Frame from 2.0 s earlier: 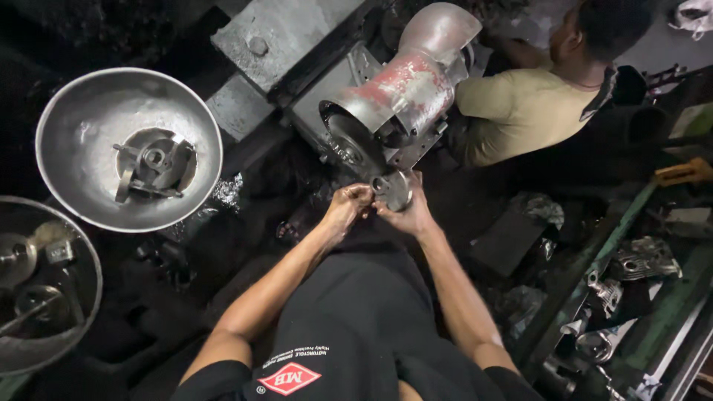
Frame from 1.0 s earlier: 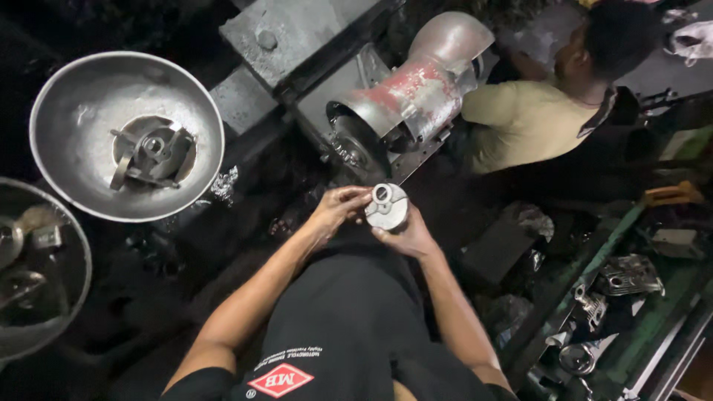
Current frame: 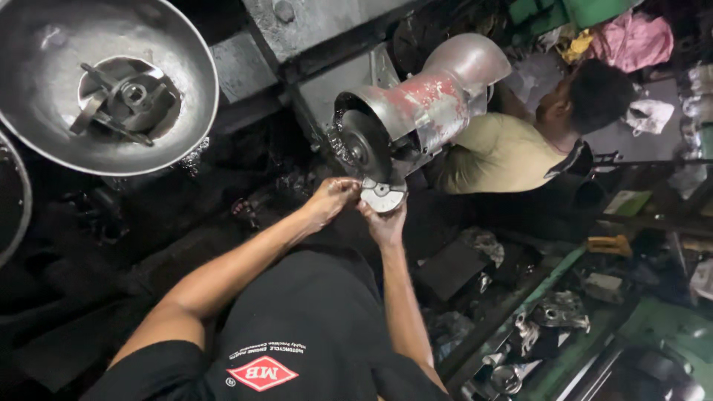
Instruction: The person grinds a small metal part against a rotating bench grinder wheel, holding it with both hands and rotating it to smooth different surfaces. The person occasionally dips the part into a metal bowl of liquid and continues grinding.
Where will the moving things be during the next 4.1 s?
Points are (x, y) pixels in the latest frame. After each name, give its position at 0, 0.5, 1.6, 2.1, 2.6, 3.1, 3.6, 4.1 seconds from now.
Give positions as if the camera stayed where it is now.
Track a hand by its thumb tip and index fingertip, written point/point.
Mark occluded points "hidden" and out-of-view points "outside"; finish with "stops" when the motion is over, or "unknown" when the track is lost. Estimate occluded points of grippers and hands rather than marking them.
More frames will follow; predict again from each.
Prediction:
steel crankshaft half (disc with shaft): (382, 195) (366, 217) (368, 190) (346, 189) (359, 190) (349, 194) (353, 191) (369, 203)
left hand: (360, 192)/(367, 193) (349, 219)/(361, 203) (354, 191)/(353, 192) (344, 200)/(346, 186) (365, 190)/(360, 188) (347, 207)/(349, 189) (359, 194)/(347, 192) (362, 217)/(363, 196)
right hand: (361, 205)/(381, 186) (409, 211)/(358, 226) (378, 191)/(370, 202) (356, 197)/(351, 211) (369, 191)/(370, 209) (361, 195)/(357, 214) (367, 194)/(362, 208) (376, 210)/(365, 217)

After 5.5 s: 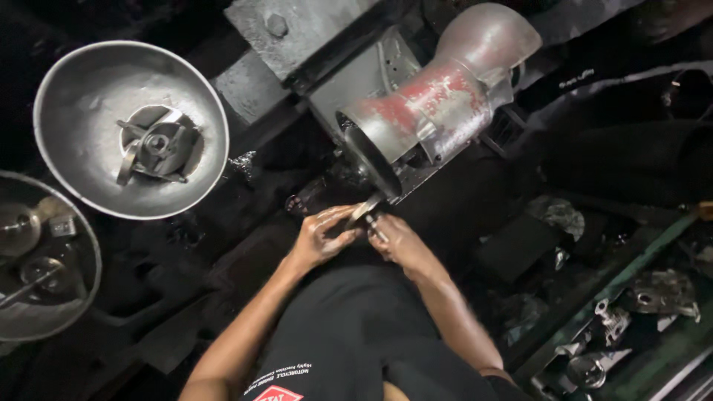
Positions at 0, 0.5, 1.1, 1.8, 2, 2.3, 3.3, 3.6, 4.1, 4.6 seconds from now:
steel crankshaft half (disc with shaft): (363, 211) (366, 200) (370, 212) (378, 206) (383, 216) (361, 205) (366, 207) (372, 203) (377, 219) (378, 202)
left hand: (361, 229)/(357, 206) (371, 202)/(366, 198) (364, 231)/(365, 209) (381, 214)/(373, 211) (376, 230)/(375, 213) (358, 220)/(355, 206) (362, 228)/(359, 210) (373, 215)/(367, 207) (375, 239)/(372, 214) (378, 205)/(366, 210)
right hand: (380, 215)/(375, 231) (386, 202)/(379, 220) (387, 214)/(373, 231) (399, 210)/(389, 229) (397, 219)/(390, 231) (383, 203)/(375, 220) (386, 210)/(379, 229) (395, 208)/(388, 226) (391, 231)/(386, 233) (394, 204)/(389, 225)

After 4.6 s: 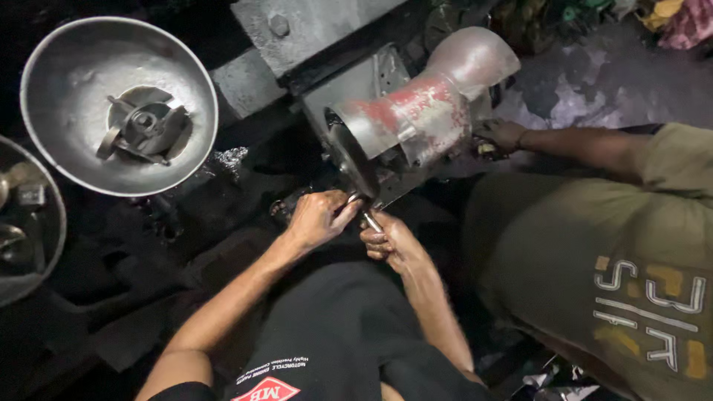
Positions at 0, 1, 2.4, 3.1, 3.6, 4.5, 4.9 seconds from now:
steel crankshaft half (disc with shaft): (356, 203) (390, 212) (361, 201) (351, 196) stops
left hand: (356, 205)/(344, 209) (365, 212)/(375, 207) (341, 194)/(358, 201) (332, 190)/(351, 200) (343, 182)/(365, 197) (333, 181)/(352, 192) (339, 179)/(358, 190)
right hand: (372, 207)/(365, 226) (387, 212)/(393, 196) (363, 211)/(365, 199) (357, 202)/(359, 196) (364, 213)/(369, 196) (360, 206)/(361, 188) (364, 212)/(369, 187)

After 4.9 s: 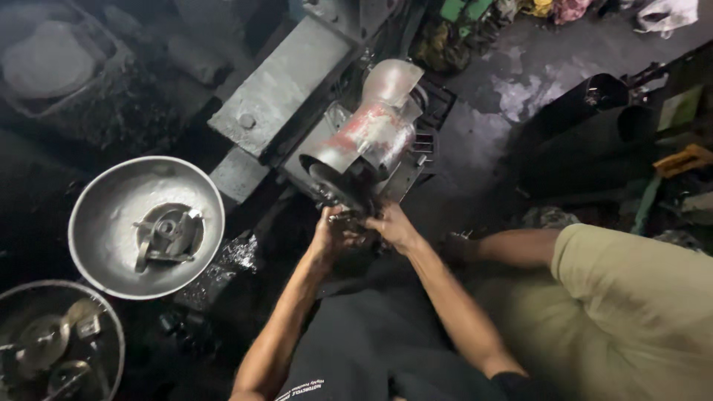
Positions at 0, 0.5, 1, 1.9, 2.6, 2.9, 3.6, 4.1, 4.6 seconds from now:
steel crankshaft half (disc with shaft): (354, 216) (358, 217) (371, 221) (349, 215) (352, 217) (373, 216) (358, 221) (368, 218) (372, 215)
left hand: (335, 207)/(355, 212) (339, 208)/(357, 215) (346, 221)/(360, 224) (338, 209)/(351, 213) (335, 221)/(350, 221) (348, 213)/(367, 216) (341, 210)/(359, 215) (342, 214)/(367, 219) (349, 215)/(364, 218)
right hand: (365, 223)/(361, 202) (368, 222)/(364, 205) (375, 232)/(372, 214) (361, 219)/(360, 200) (363, 223)/(362, 200) (374, 225)/(371, 205) (366, 223)/(362, 201) (373, 227)/(371, 206) (374, 228)/(373, 206)

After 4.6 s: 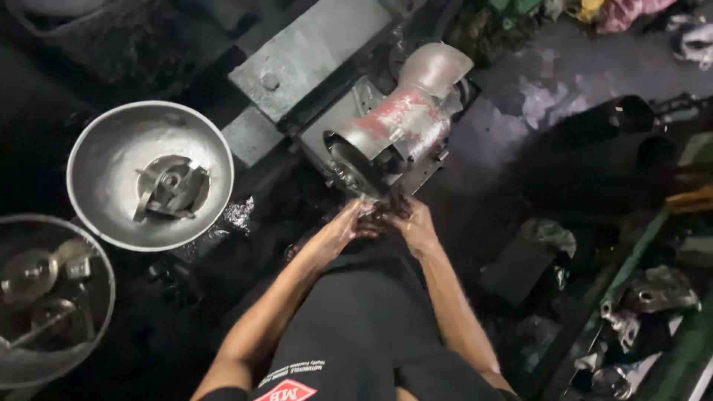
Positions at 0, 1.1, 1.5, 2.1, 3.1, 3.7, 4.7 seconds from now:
steel crankshaft half (disc with shaft): (384, 207) (370, 205) (368, 213) (369, 213) (378, 209) (372, 214) (383, 213)
right hand: (386, 222)/(388, 199) (383, 210)/(382, 203) (378, 215)/(377, 207) (377, 221)/(374, 211) (386, 217)/(385, 203) (379, 222)/(378, 211) (387, 216)/(385, 206)

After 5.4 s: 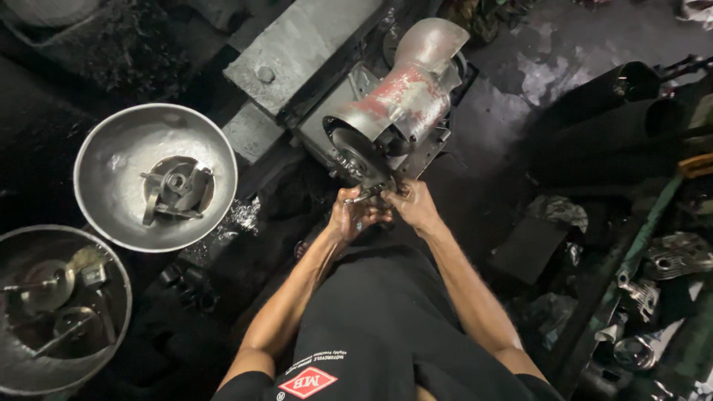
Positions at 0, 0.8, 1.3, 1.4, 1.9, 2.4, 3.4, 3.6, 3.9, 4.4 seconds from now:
steel crankshaft half (disc with shaft): (379, 193) (373, 197) (402, 180) (400, 187) (388, 193) (374, 192) (395, 200) (390, 189) (369, 189) (391, 190)
left hand: (353, 189)/(380, 187) (359, 199)/(371, 196) (384, 190)/(392, 186) (375, 192)/(387, 191) (378, 201)/(387, 198) (355, 188)/(373, 193) (380, 206)/(392, 197) (367, 183)/(391, 195) (348, 183)/(378, 195) (361, 183)/(387, 191)
right hand: (383, 194)/(383, 184) (379, 204)/(377, 193) (404, 188)/(402, 183) (401, 190)/(399, 183) (399, 195)/(397, 185) (382, 197)/(380, 190) (404, 204)/(407, 182) (392, 202)/(392, 184) (382, 196)/(381, 174) (386, 207)/(385, 185)

